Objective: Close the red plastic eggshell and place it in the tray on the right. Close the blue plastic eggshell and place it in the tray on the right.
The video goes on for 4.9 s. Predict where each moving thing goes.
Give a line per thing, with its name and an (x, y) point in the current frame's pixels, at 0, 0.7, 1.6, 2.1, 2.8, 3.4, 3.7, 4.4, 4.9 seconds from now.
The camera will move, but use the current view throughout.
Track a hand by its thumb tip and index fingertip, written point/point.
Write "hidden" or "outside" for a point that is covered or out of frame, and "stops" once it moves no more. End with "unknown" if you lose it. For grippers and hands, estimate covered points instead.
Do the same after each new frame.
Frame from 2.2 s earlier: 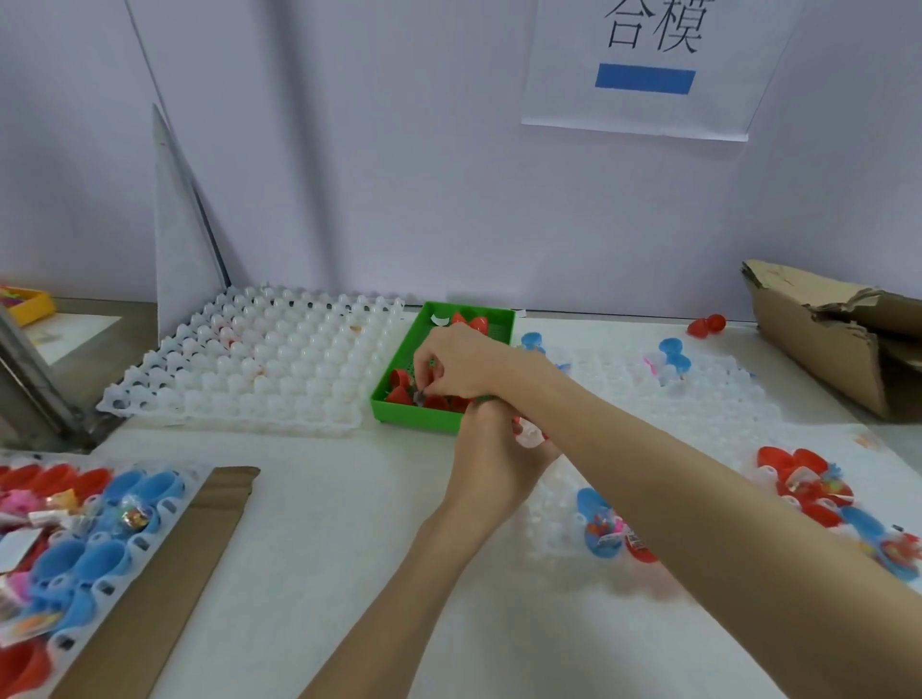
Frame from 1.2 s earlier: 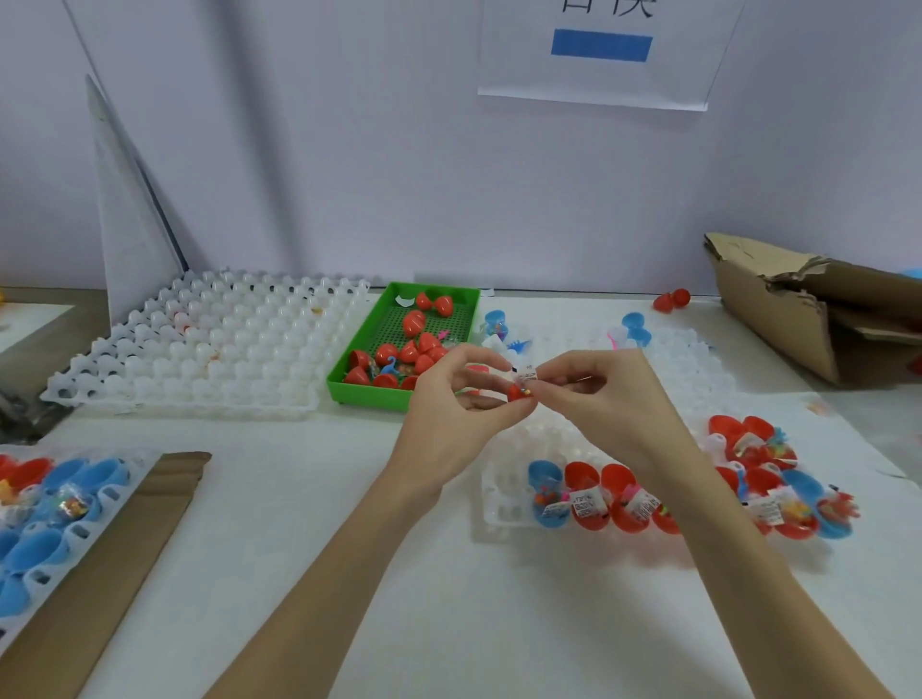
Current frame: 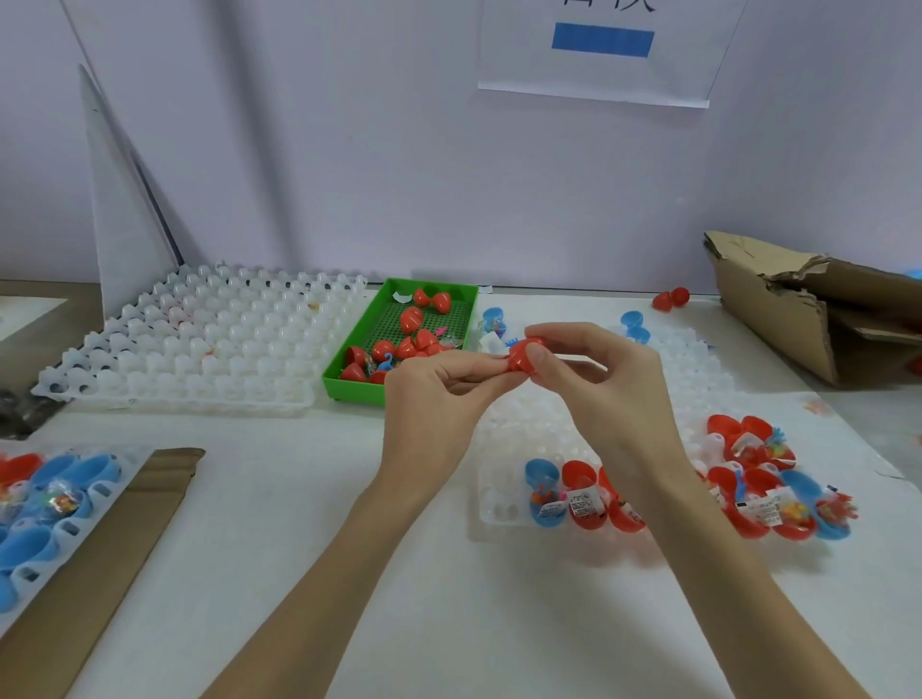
red plastic eggshell: (524, 356) (525, 353) (519, 340) (529, 346) (526, 356) (534, 350) (530, 344) (871, 223) outside
left hand: (518, 376)/(511, 353) (517, 363)/(507, 343) (519, 357)/(506, 314) (522, 350)/(521, 335) (537, 374)/(518, 344) (539, 358)/(518, 339) (531, 350)/(509, 342) (465, 327)/(496, 368) (479, 338)/(499, 384)
right hand: (531, 346)/(530, 330) (534, 345)/(531, 331) (544, 332)/(530, 310) (516, 363)/(526, 327) (496, 361)/(521, 339) (509, 369)/(527, 318) (517, 363)/(520, 328) (735, 238)/(715, 247) (571, 430)/(558, 427)

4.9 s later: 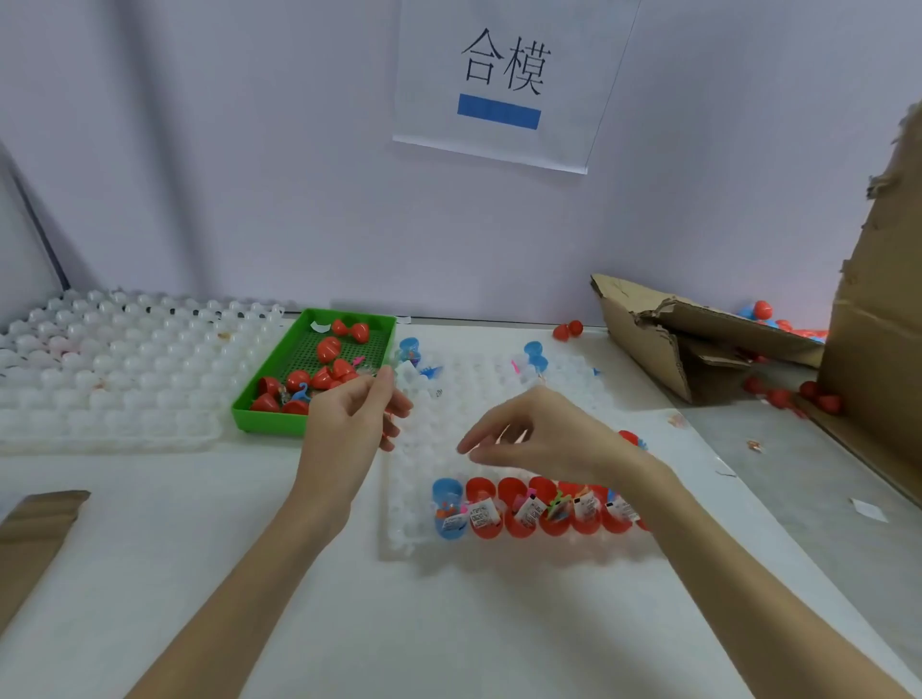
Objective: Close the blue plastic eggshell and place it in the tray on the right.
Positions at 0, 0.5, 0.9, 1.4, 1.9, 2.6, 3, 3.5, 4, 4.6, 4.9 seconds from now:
blue plastic eggshell: (449, 507) (445, 459) (441, 400) (425, 391) (425, 390) (418, 382) (419, 382) (397, 378) (410, 376) (412, 367) (412, 363)
left hand: (388, 367)/(407, 409) (398, 364)/(412, 407) (436, 409)/(431, 395) (415, 394)/(417, 384) (430, 409)/(427, 379) (404, 383)/(411, 365) (397, 387)/(407, 370) (404, 381)/(397, 357) (405, 384)/(406, 368) (409, 379)/(401, 355) (406, 371)/(403, 341)
right hand: (472, 449)/(461, 447) (445, 430)/(448, 436) (464, 383)/(467, 392) (442, 375)/(445, 366) (447, 373)/(447, 362) (423, 374)/(430, 362) (428, 374)/(433, 364) (416, 380)/(417, 361) (424, 374)/(427, 357) (421, 370)/(424, 349) (425, 365)/(428, 347)

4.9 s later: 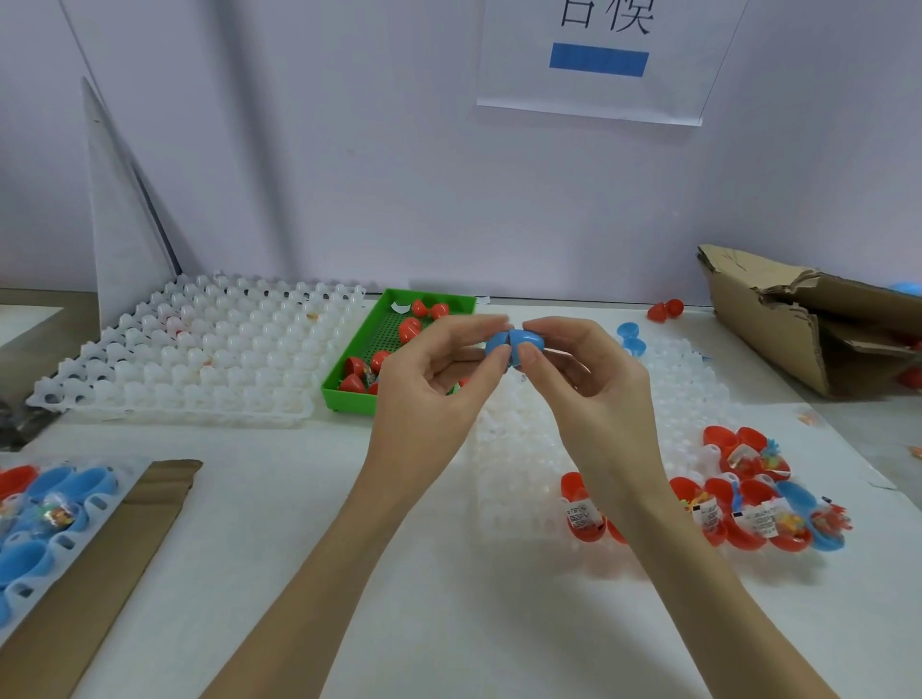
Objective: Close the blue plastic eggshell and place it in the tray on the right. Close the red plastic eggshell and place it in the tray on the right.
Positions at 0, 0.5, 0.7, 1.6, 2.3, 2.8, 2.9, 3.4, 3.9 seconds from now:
left hand: (502, 354)/(499, 321) (485, 347)/(497, 329) (499, 346)/(502, 315) (515, 354)/(507, 336) (532, 361)/(515, 343) (530, 368)/(504, 351) (517, 364)/(492, 349) (520, 371)/(514, 344) (530, 374)/(517, 334)
right hand: (523, 348)/(527, 328) (507, 357)/(518, 332) (521, 348)/(531, 326) (499, 375)/(525, 323) (524, 369)/(531, 325) (512, 386)/(513, 325) (497, 392)/(506, 313) (508, 381)/(524, 328) (526, 386)/(521, 333)

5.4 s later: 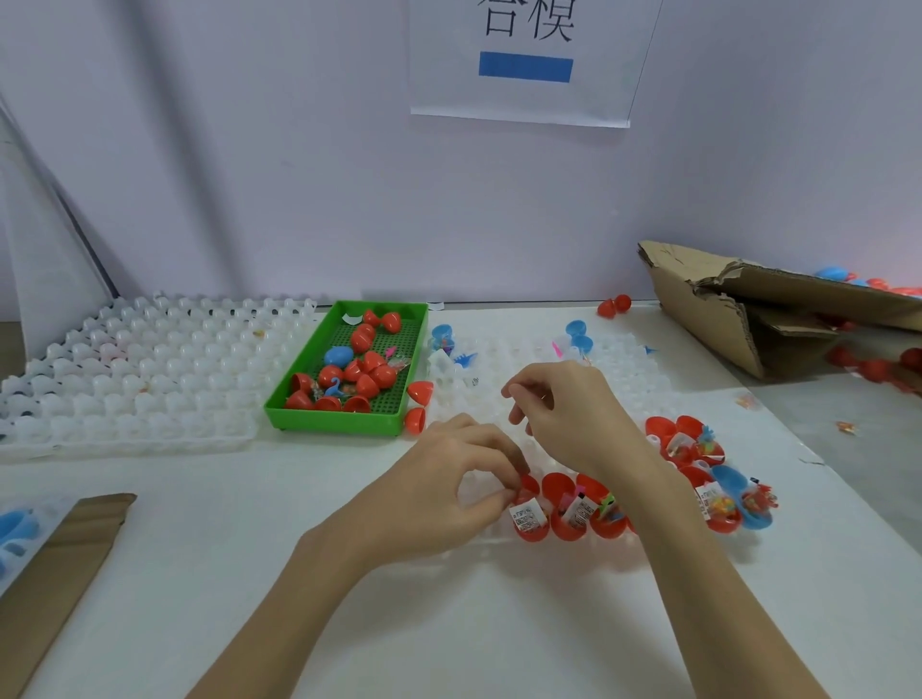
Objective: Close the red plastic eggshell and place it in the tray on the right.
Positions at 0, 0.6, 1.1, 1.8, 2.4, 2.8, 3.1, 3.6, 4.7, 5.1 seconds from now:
red plastic eggshell: (527, 509) (500, 440) (478, 397) (460, 378) (449, 373) (451, 365) (455, 359) (447, 355) (434, 350) (452, 358)
left hand: (512, 489)/(521, 494) (486, 430)/(493, 431) (439, 361)/(454, 362) (448, 383)/(452, 380) (444, 369)/(432, 362) (438, 371)/(438, 368) (446, 376)/(447, 365) (438, 371)/(433, 340) (437, 361)/(426, 333) (461, 372)/(443, 339)
right hand: (517, 382)/(501, 389) (511, 387)/(495, 404) (490, 373)/(474, 387) (491, 352)/(468, 347) (466, 363)/(458, 341) (463, 361)/(453, 340) (465, 360)/(459, 340) (462, 365)/(457, 340) (464, 358)/(445, 323) (449, 380)/(462, 336)

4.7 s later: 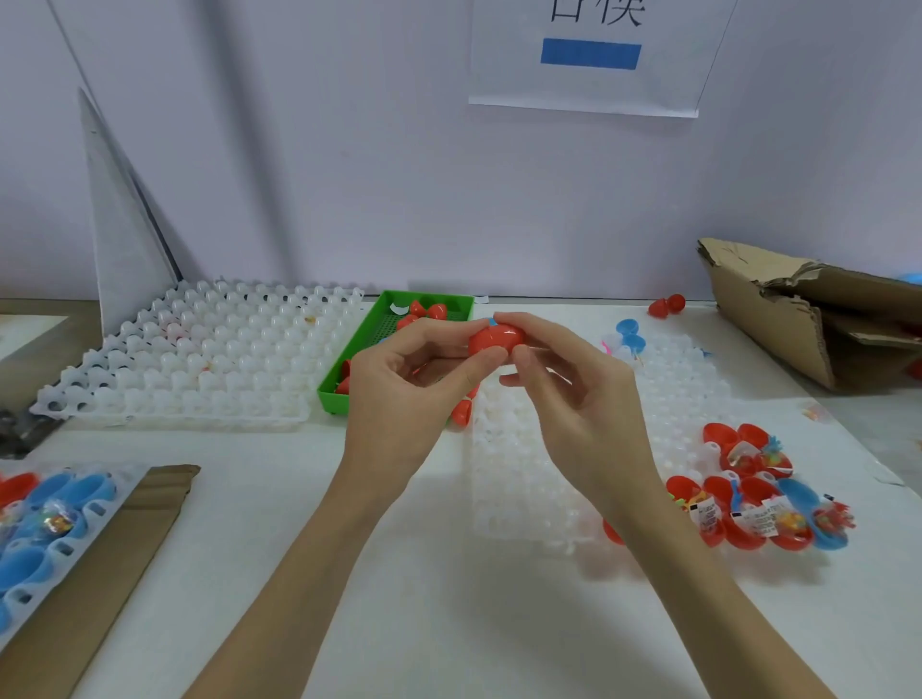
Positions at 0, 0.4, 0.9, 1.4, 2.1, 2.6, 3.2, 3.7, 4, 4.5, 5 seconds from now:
red plastic eggshell: (496, 342) (513, 351) (519, 355) (530, 356) (532, 352) (523, 354) (512, 358) (437, 357) (438, 364) (440, 377) (440, 377)
red plastic eggshell: (612, 532) (612, 532) (612, 532) (612, 532) (612, 532) (612, 532) (612, 532) (612, 532) (628, 512) (609, 447) (569, 404)
left hand: (496, 354)/(487, 325) (521, 366)/(502, 332) (526, 371)/(508, 335) (541, 374)/(517, 329) (535, 366)/(515, 332) (499, 340)/(524, 348) (504, 345)/(508, 351) (428, 347)/(403, 326) (454, 357)/(466, 367) (604, 469)/(586, 405) (559, 422)/(552, 401)
right hand: (523, 352)/(505, 316) (505, 374)/(521, 330) (523, 382)/(519, 337) (502, 362)/(527, 334) (502, 359)/(527, 327) (504, 366)/(527, 343) (494, 383)/(515, 320) (571, 407)/(562, 414) (597, 470)/(596, 467) (596, 421)/(604, 425) (570, 385)/(574, 393)

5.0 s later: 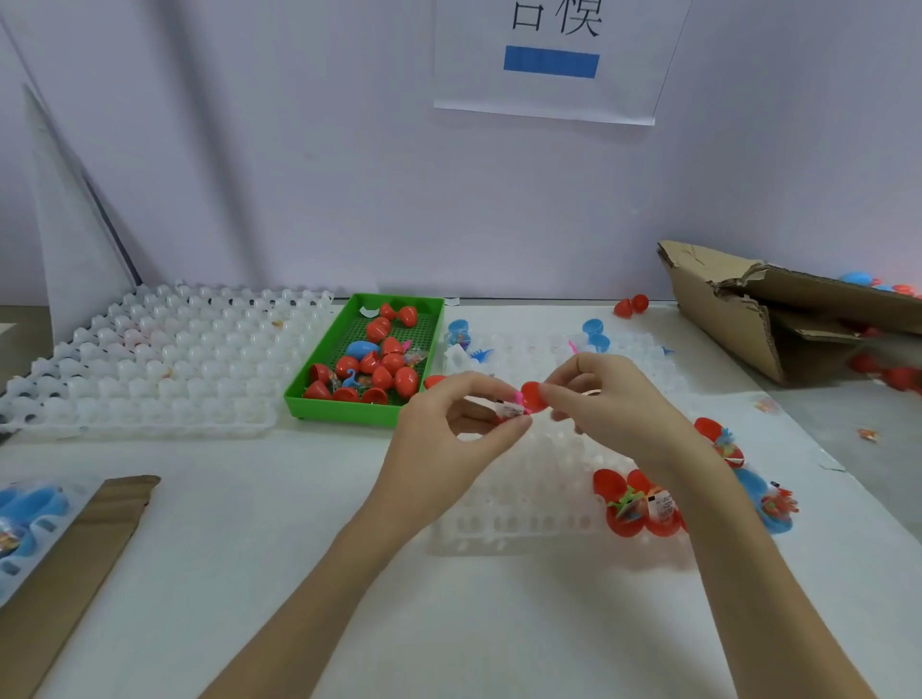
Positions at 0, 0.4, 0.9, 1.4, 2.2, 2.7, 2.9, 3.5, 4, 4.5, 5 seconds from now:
red plastic eggshell: (524, 402) (484, 392) (476, 390) (477, 386) (469, 369) (467, 353) (463, 345) (473, 349) (483, 363) (484, 367) (474, 362)
left hand: (523, 420)/(516, 399) (490, 413)/(488, 388) (480, 394)/(471, 381) (458, 382)/(470, 366) (467, 373)/(461, 354) (468, 371)/(457, 332) (464, 360)/(452, 325) (475, 365)/(456, 333) (486, 375)/(471, 345) stops
right hand: (534, 384)/(539, 392) (496, 365)/(502, 360) (484, 382)/(474, 372) (494, 366)/(485, 362) (487, 359)/(484, 350) (491, 344)/(480, 332) (498, 359)/(474, 321) (459, 381)/(479, 318) (486, 383)/(488, 347) (470, 385)/(483, 334) (476, 387)/(466, 338)

